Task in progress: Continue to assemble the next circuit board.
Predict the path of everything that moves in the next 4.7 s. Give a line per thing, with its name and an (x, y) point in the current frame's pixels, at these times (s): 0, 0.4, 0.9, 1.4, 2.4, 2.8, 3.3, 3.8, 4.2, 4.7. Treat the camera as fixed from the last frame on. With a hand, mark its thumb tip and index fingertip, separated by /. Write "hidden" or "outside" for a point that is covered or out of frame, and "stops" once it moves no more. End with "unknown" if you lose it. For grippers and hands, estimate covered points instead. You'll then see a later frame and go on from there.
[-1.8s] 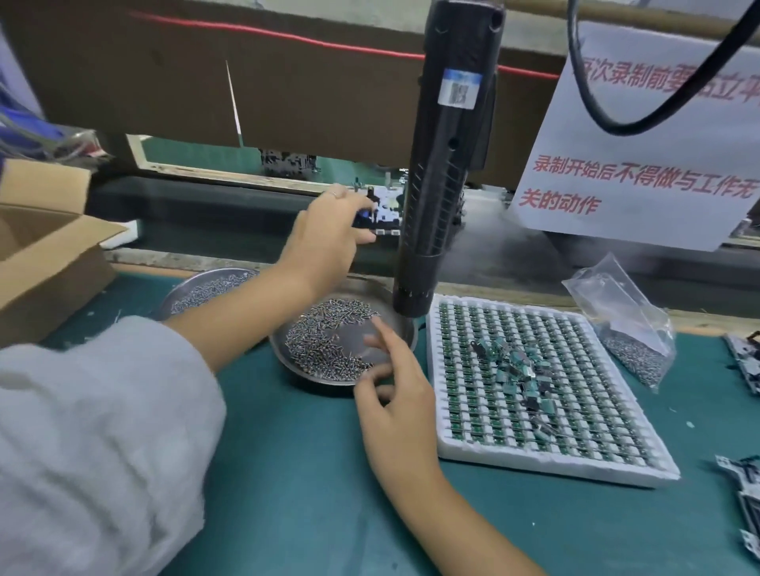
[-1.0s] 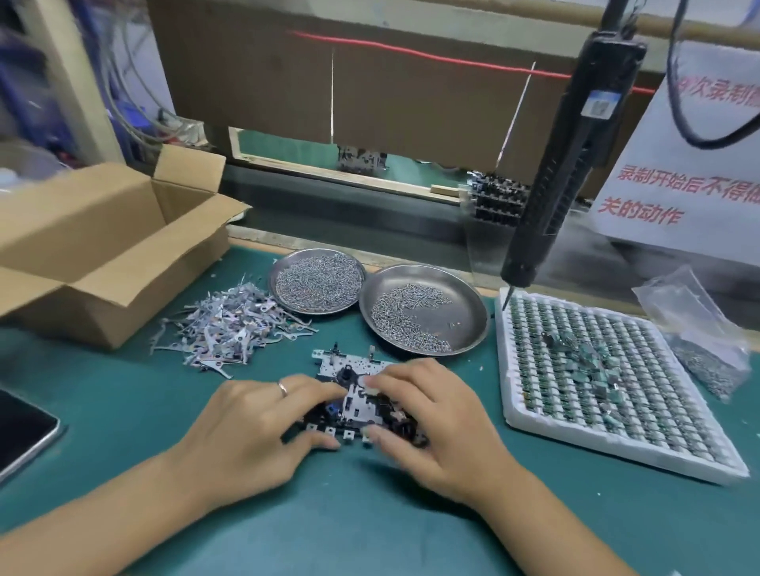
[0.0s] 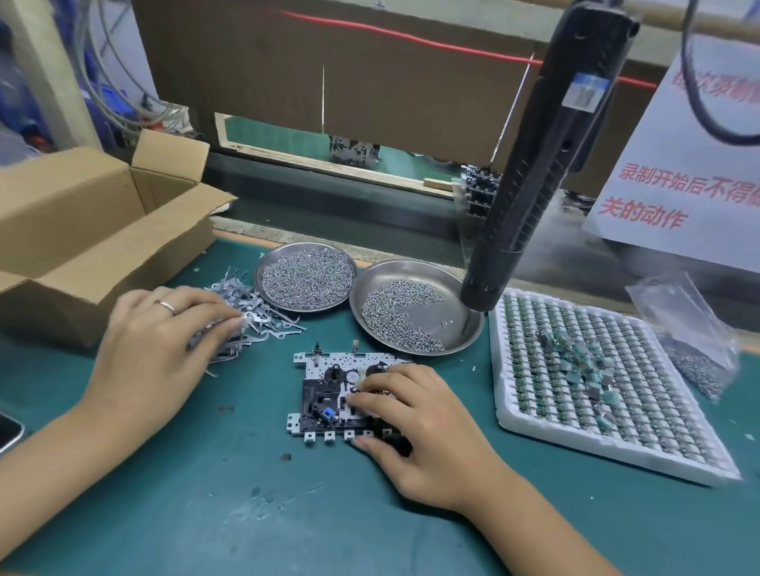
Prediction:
small silvery white lever: hidden hidden (317, 299) (396, 350) (372, 369) (358, 387) (357, 404) stops
left hand: (239, 316)/(234, 319) (236, 301)/(235, 304) (311, 301)/(319, 294) (389, 340)/(393, 312) (375, 373)/(381, 362) (360, 400)/(360, 386) (358, 416)/(356, 401) (359, 416)/(361, 400) (362, 412)/(371, 391) (361, 413)/(370, 391)
right hand: (355, 436)/(352, 395) (354, 435)/(351, 397) (378, 379)/(372, 357) (390, 369)/(394, 350) (383, 379)/(383, 367) (378, 394)/(366, 384) (374, 408)/(361, 395) (369, 418)/(366, 414) (374, 409)/(374, 411) (376, 406)/(372, 406)

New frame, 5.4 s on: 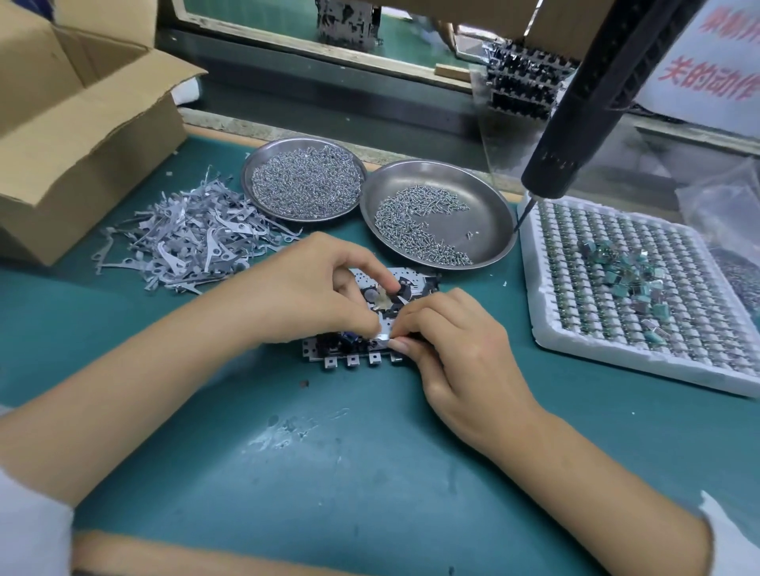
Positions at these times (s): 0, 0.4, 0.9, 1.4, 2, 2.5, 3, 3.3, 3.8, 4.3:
left hand: (379, 331)/(399, 298) (380, 330)/(401, 293) (384, 334)/(399, 297) (389, 267)/(384, 256) (318, 188)/(315, 193) (321, 168)/(320, 173) (397, 232)/(394, 231) (406, 237)/(407, 233) (422, 262)/(415, 256) (423, 261)/(415, 253)
right hand: (401, 331)/(402, 334) (398, 332)/(396, 331) (406, 316)/(387, 308) (408, 312)/(387, 308) (405, 309)/(384, 303) (412, 300)/(392, 294) (439, 246)/(434, 244) (446, 232)/(440, 214) (442, 233)/(442, 209) (419, 252)/(421, 213)

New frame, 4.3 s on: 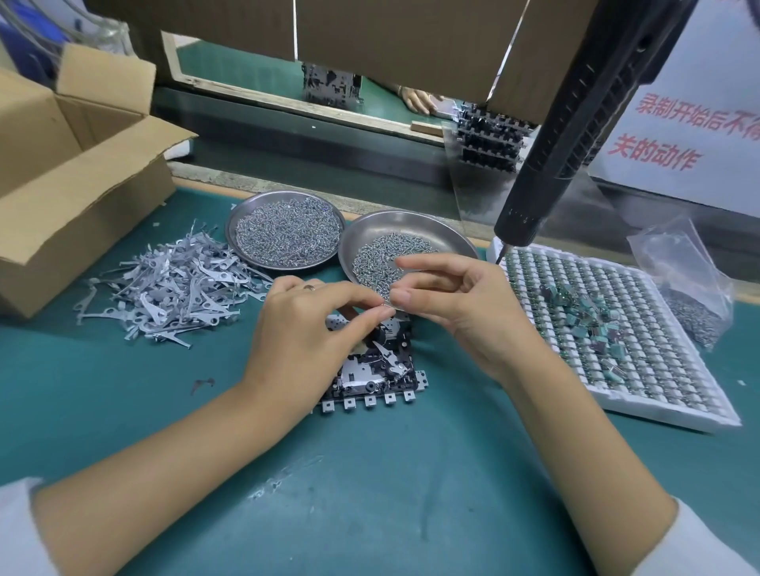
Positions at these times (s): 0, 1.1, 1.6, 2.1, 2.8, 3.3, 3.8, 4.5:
small green and silver component: hidden hidden hidden (579, 318) (492, 299) (420, 321) stops
left hand: (395, 309)/(387, 301) (397, 314)/(385, 310) (404, 313)/(410, 279) (395, 303)/(396, 290) (400, 314)/(409, 297) (416, 317)/(422, 293) (420, 322)/(418, 304) (421, 328)/(424, 312)
right hand: (391, 301)/(393, 265) (384, 305)/(389, 286) (424, 299)/(421, 293) (576, 328)/(560, 301) (510, 300)/(494, 279) (428, 333)/(415, 312) (428, 325)/(414, 302) (427, 323)/(412, 302)

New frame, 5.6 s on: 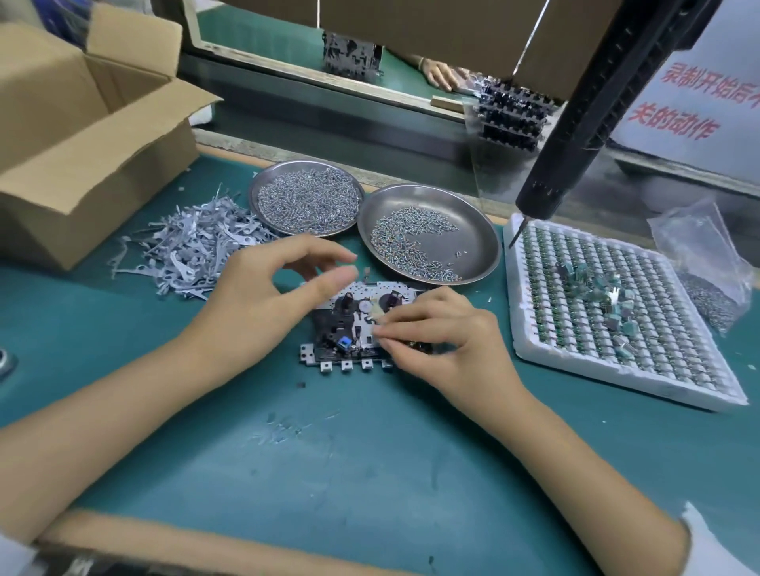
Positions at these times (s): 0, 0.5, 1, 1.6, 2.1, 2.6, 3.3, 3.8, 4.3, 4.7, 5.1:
black and silver cassette mechanism board: (366, 327) (366, 327) (366, 327) (374, 325) (372, 324) (368, 326) (369, 327) (368, 326) (368, 325) (365, 329) (399, 383)
black electric screwdriver: (610, 74) (610, 74) (610, 74) (610, 74) (586, 52) (512, 112) (498, 124) (538, 130) (515, 127) (737, 6) (737, 6)
left hand: (359, 277)/(362, 260) (363, 292)/(367, 296) (378, 356)/(383, 321) (386, 354)/(385, 337) (381, 359)/(388, 335) (379, 359)/(381, 337) (379, 357)/(378, 335) (380, 358)/(387, 337) (378, 355)/(385, 334) (348, 270)/(362, 263) (345, 268)/(359, 262)
right hand: (381, 338)/(375, 326) (372, 346)/(366, 341) (381, 350)/(372, 333) (545, 136)/(658, 80) (493, 80)/(532, 81) (418, 165)/(451, 169) (412, 172)/(449, 176) (447, 159)/(481, 161) (433, 166)/(463, 169) (371, 316)/(372, 288) (341, 424)/(349, 401)

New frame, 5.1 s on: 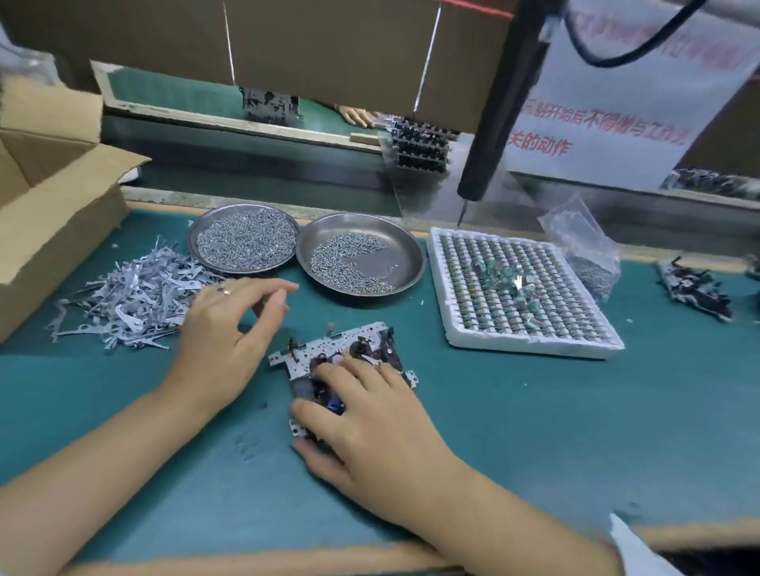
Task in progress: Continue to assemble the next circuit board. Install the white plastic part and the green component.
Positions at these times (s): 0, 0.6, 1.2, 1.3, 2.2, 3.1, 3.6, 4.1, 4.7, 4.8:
black and silver cassette mechanism board: (348, 382) (690, 409) (739, 387) (739, 387) hidden hidden hidden hidden hidden hidden
black and silver cassette mechanism board: hidden hidden hidden hidden hidden (425, 138) (437, 166) (440, 165) (388, 140) (366, 161)
stack of cassette mechanism boards: (420, 146) (420, 146) (420, 146) (420, 146) (413, 149) (424, 159) (435, 197) (423, 195) stops
black electric screwdriver: (508, 81) (508, 81) (508, 81) (508, 81) (525, 57) (528, 59) (544, 67) (538, 69) (528, 65) (519, 62)
left hand: (286, 293)/(299, 287) (307, 322)/(313, 313) (304, 309)/(307, 297) (307, 279)/(310, 271) (403, 173)/(395, 175) (414, 175)/(396, 159) (415, 214)/(399, 204) (432, 173)/(425, 154) (355, 159)/(349, 138) (335, 188)/(326, 169)
right hand: (304, 432)/(309, 412) (645, 421)/(636, 389) (399, 340)/(391, 327) (372, 320)/(362, 305) (440, 169)/(420, 177) (505, 144)/(477, 136) (506, 154)/(496, 147) (502, 151)/(496, 139) (481, 154)/(471, 147) (469, 158)/(458, 153)

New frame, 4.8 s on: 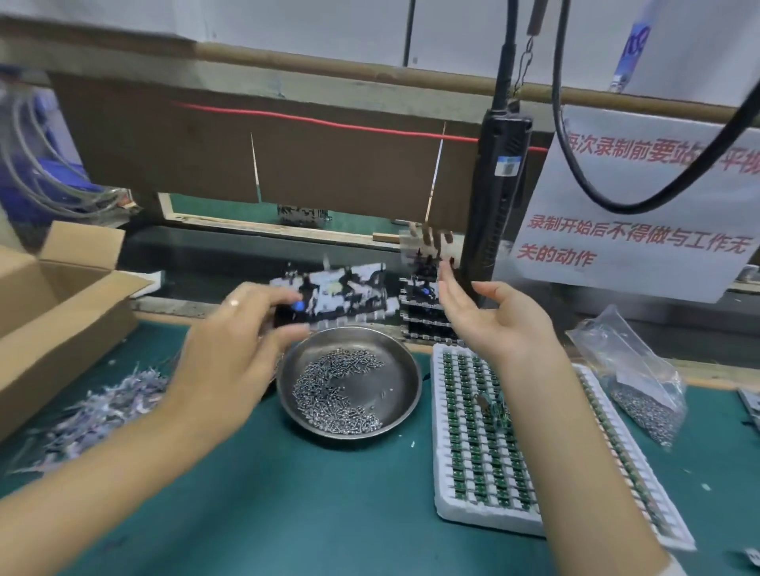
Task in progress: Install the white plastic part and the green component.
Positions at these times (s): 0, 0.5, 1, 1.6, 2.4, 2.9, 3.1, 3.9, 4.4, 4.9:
black and silver cassette mechanism board: (336, 296) (290, 545) (271, 544) (292, 519) (300, 521) stops
black electric screwdriver: (493, 202) (420, 230) (430, 243) stops
small silvery white lever: hidden hidden hidden (174, 416) (311, 511) (310, 524) (307, 531) (314, 535) (312, 537) (315, 530)
left hand: (304, 323)/(299, 301) outside/(243, 546) (205, 425)/(194, 428) (189, 402)/(189, 418) (304, 531)/(312, 502) (301, 540)/(306, 524) (315, 547)/(307, 516) (304, 543)/(306, 516) (304, 543)/(311, 510) (306, 541)/(312, 515)
right hand: (463, 282)/(453, 275) (399, 346)/(387, 345) outside/(249, 521) (274, 542)/(285, 479) (326, 511)/(311, 496) (321, 527)/(307, 507) (322, 534)/(309, 508) (337, 537)/(335, 536) (338, 527)/(335, 535) (340, 519)/(337, 525)

